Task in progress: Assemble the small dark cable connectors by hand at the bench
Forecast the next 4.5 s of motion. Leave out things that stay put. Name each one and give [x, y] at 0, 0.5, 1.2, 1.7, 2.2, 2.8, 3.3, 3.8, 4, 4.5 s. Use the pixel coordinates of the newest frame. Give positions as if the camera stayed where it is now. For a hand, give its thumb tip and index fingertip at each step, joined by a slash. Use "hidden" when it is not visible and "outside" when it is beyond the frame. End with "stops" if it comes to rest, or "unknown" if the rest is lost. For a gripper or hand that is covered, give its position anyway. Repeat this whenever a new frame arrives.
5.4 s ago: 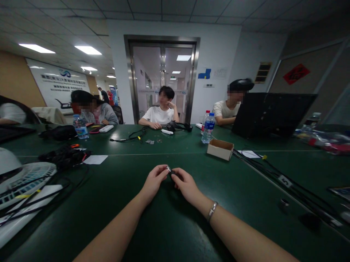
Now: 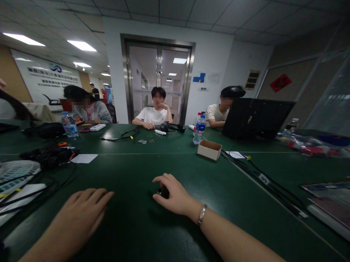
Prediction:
black connector housing: [164, 192] [174, 191] [164, 181] [165, 181] [166, 180] stops
small metal connector insert: [159, 192] [160, 189] [152, 175] [157, 179] [158, 177] stops
left hand: [105, 210]/[113, 197] [167, 193]/[166, 187] [154, 169]/[155, 171] [158, 175]/[157, 174] [158, 175]/[157, 173] [158, 175]/[157, 170] [157, 174]/[154, 167] [157, 175]/[155, 166] [157, 172]/[156, 169] [157, 174]/[159, 170]
right hand: [155, 198]/[154, 183] [172, 204]/[169, 190] [158, 186]/[160, 183] [158, 185]/[163, 180] [158, 183]/[161, 179] [158, 183]/[161, 179] [159, 181]/[160, 179] stops

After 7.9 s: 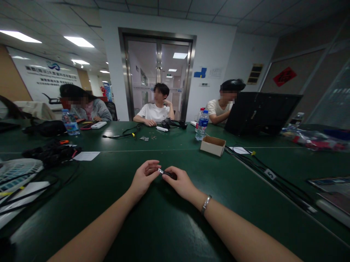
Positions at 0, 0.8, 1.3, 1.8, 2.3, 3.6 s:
left hand: [160, 171]/[158, 163] [161, 171]/[158, 163] [162, 171]/[159, 164] [162, 171]/[161, 169] [161, 171]/[161, 168] [162, 170]/[159, 176]

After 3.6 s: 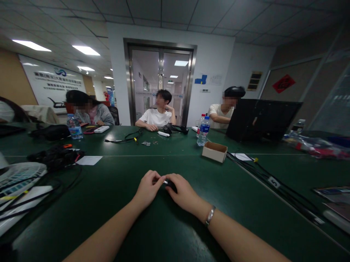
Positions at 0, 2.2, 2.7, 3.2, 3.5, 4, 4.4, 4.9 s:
black cable connector: hidden hidden hidden [90, 209] [163, 185] [166, 181] [169, 182] [166, 184]
small metal connector sleeve: hidden hidden hidden hidden [245, 182] [245, 182] [245, 182] [212, 168]
right hand: [168, 188]/[163, 181] [267, 208]/[262, 201] [276, 211]/[275, 210] [234, 192]/[233, 186] [169, 192]/[167, 181] [169, 185]/[165, 179] [170, 187]/[168, 180] [212, 166]/[211, 168]

